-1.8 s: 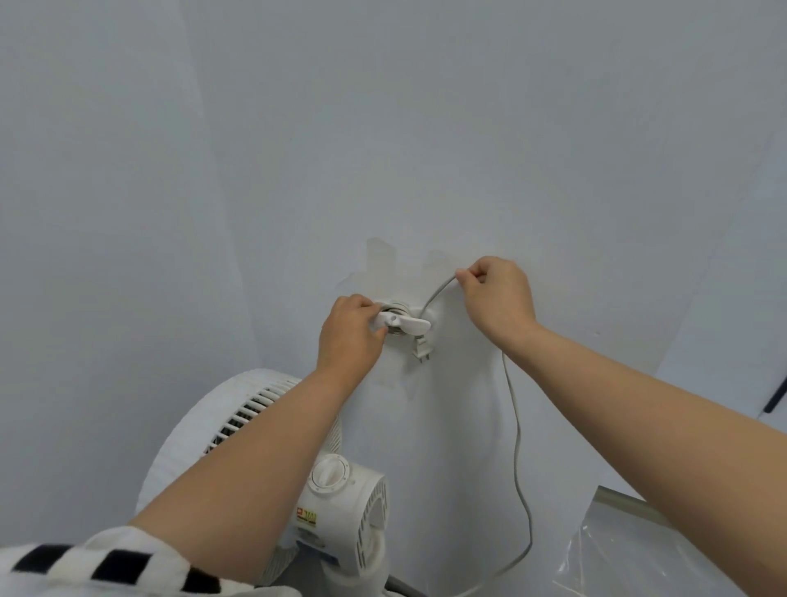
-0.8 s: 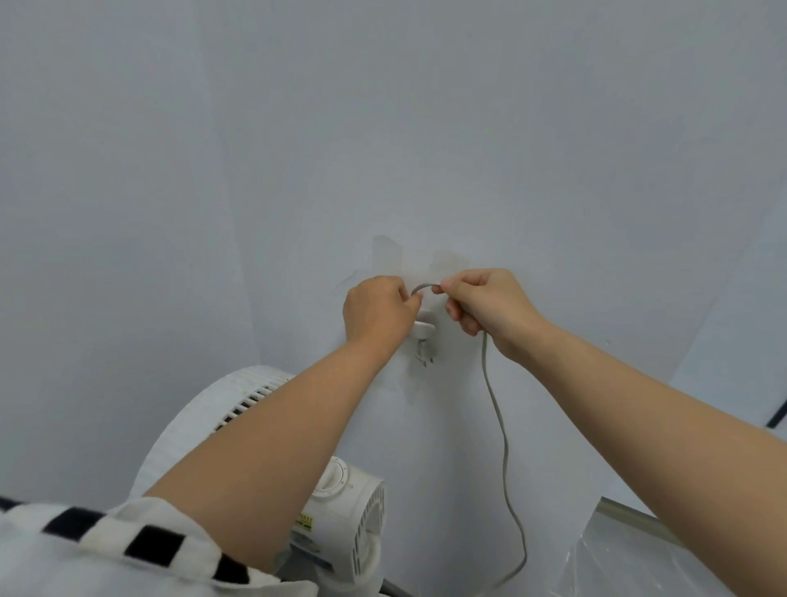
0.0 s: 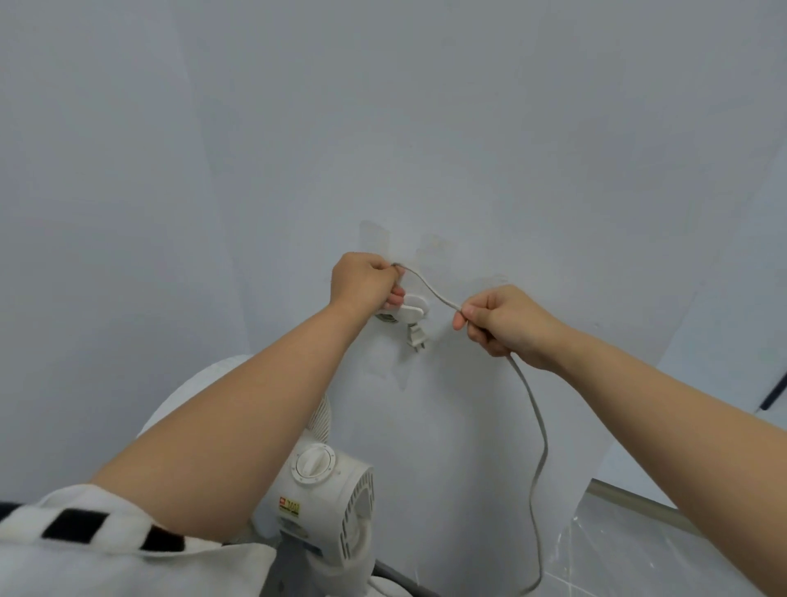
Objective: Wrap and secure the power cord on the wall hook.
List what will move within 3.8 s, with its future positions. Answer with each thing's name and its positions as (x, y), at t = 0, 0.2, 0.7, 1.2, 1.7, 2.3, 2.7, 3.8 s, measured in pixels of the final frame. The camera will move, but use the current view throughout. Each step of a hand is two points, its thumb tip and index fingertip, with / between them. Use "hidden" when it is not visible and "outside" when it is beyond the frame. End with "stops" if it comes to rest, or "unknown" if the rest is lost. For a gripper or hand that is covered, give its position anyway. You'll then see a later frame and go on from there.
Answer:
white power cord with plug: (510, 359) (510, 368) (493, 372) (410, 337) (411, 343) (422, 377) (450, 386) (460, 259)
left hand: (398, 269)/(401, 281) (387, 266)/(399, 278) (359, 276)/(371, 277) (352, 286)/(335, 288) (353, 301)/(338, 313) (395, 348)/(397, 362) (416, 341)/(424, 341) (410, 319)/(387, 312)
right hand: (467, 307)/(457, 328) (462, 319)/(454, 340) (422, 314)/(436, 344) (428, 341)/(431, 364) (431, 345)/(427, 364) (450, 383)/(439, 398) (493, 396)/(485, 402) (489, 246)/(489, 266)

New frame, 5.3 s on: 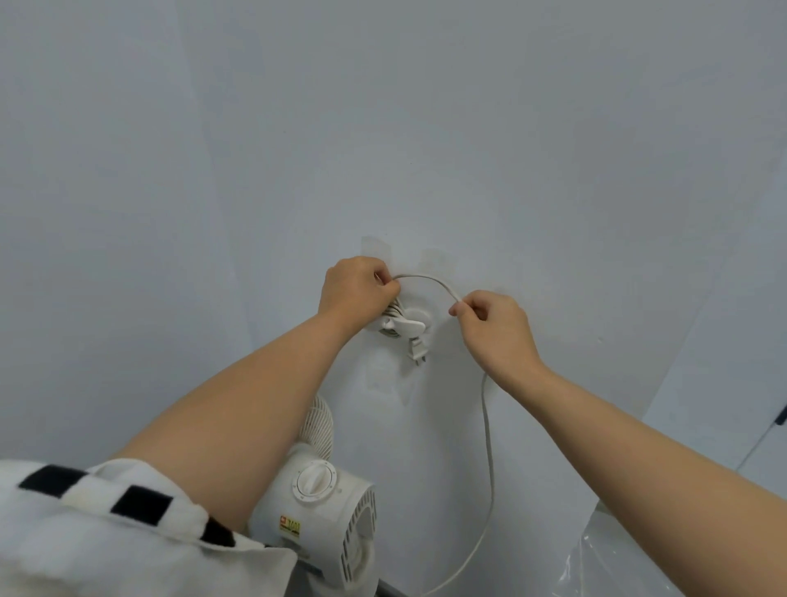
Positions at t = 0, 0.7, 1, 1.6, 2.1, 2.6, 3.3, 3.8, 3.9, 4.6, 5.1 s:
white power cord with plug: (437, 281) (387, 293) (386, 307) (367, 354) (380, 384) (440, 382) (459, 348) (451, 304) stops
left hand: (391, 282)/(391, 289) (360, 271)/(357, 276) (341, 284)/(356, 286) (351, 310)/(351, 317) (364, 334)/(360, 342) (392, 355)/(404, 349) (412, 355)/(407, 359) (406, 352)/(397, 349) (403, 345)/(390, 339) (431, 317)/(396, 299) (408, 340)/(399, 302)
right hand: (462, 303)/(452, 318) (425, 317)/(413, 338) (425, 330)/(415, 350) (397, 363)/(387, 379) (412, 381)/(402, 394) (479, 395)/(475, 401) (497, 352)/(497, 366) (474, 306)/(465, 321) stops

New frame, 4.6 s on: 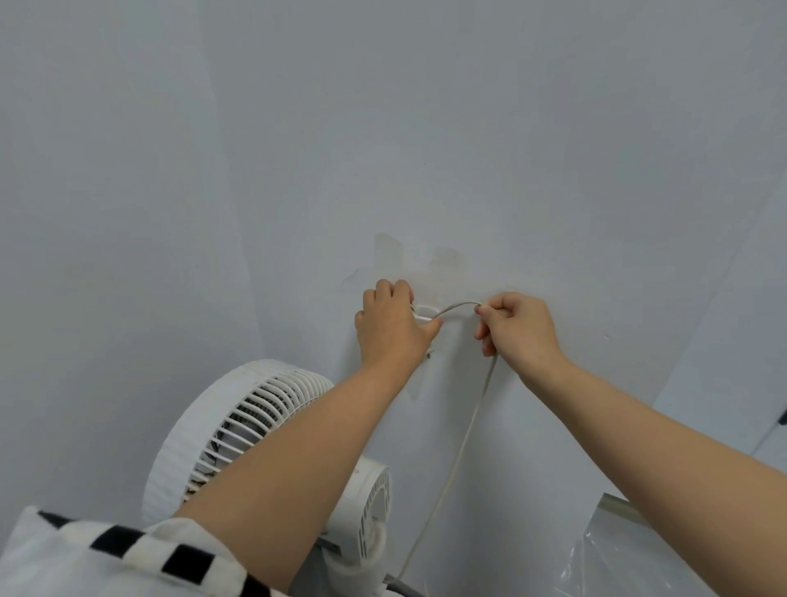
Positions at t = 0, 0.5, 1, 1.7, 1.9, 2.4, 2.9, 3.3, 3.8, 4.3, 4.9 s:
white power cord with plug: (462, 303) (461, 304) (452, 300) (456, 294) (436, 301) (389, 293) (386, 299) (390, 302) (393, 306) (398, 307) (403, 309)
left hand: (441, 313)/(407, 296) (418, 335)/(410, 298) (444, 318)/(404, 313) (473, 359)/(469, 362) (447, 337)/(438, 345) (376, 297)/(376, 294) (362, 298)/(367, 298) (362, 300)/(365, 305) (371, 328)/(375, 332) (393, 335)/(391, 336) (394, 339)/(403, 330)
right hand: (485, 306)/(478, 319) (483, 307)/(476, 320) (467, 306)/(461, 312) (464, 304)/(464, 307) (466, 296)/(461, 303) (435, 328)/(428, 320) (428, 326)/(421, 311) (435, 343)/(414, 321) (441, 342)/(416, 314) (452, 338)/(419, 315) (431, 389)/(422, 375)

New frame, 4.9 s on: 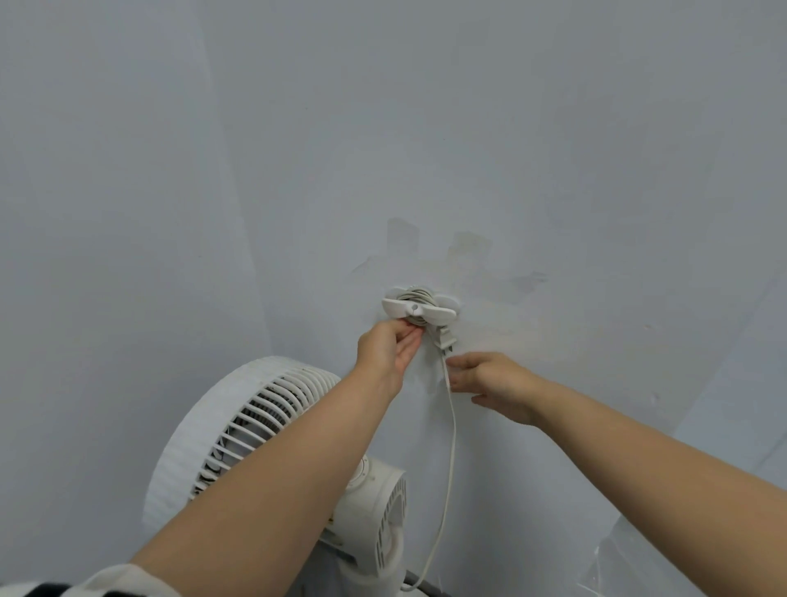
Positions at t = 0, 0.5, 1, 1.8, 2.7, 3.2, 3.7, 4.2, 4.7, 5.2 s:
white power cord with plug: (419, 299) (440, 334) (445, 337) (450, 334) (449, 341) (443, 330) stops
left hand: (410, 331)/(420, 321) (458, 343)/(455, 347) (431, 343)/(420, 339) (421, 337)/(416, 334) (428, 314)/(413, 332) (431, 309)/(414, 333) (430, 311)/(415, 334) (431, 317)/(437, 347) (442, 345)/(437, 351) (443, 339)/(415, 282)
right hand: (450, 384)/(440, 369) (465, 375)/(462, 382) (463, 371)/(463, 379) (440, 315)/(445, 340) (436, 335)/(446, 340) (445, 323)/(445, 331) (462, 338)/(443, 333) (460, 332)/(445, 334) (458, 332)/(447, 334) (452, 337)/(440, 336)

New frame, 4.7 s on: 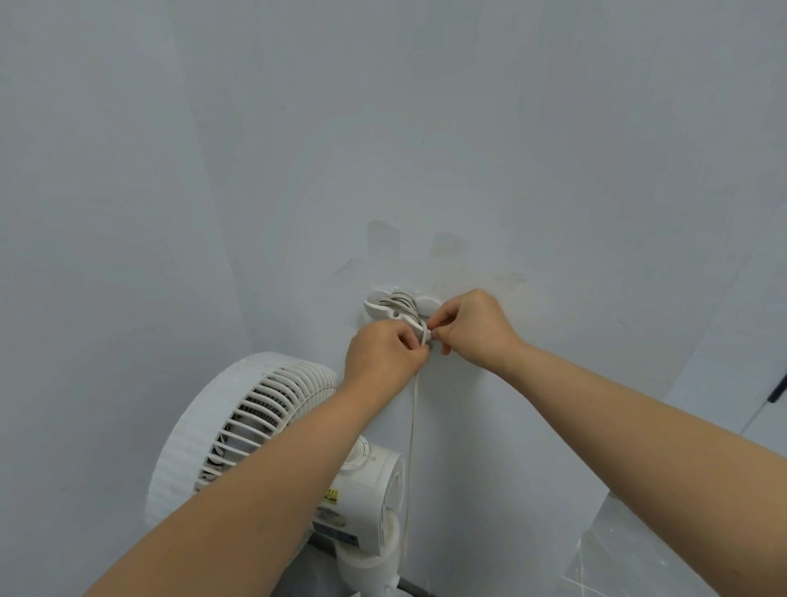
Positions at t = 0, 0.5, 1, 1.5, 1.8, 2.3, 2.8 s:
white power cord with plug: (424, 332) (420, 332) (415, 326) (412, 323) (411, 323) (414, 329) (414, 331)
left hand: (426, 346)/(420, 352) (426, 341)/(398, 284) (412, 336)/(396, 302) (405, 335)/(395, 303) (405, 332)/(393, 299) (417, 345)/(396, 287) (418, 354)/(395, 285)

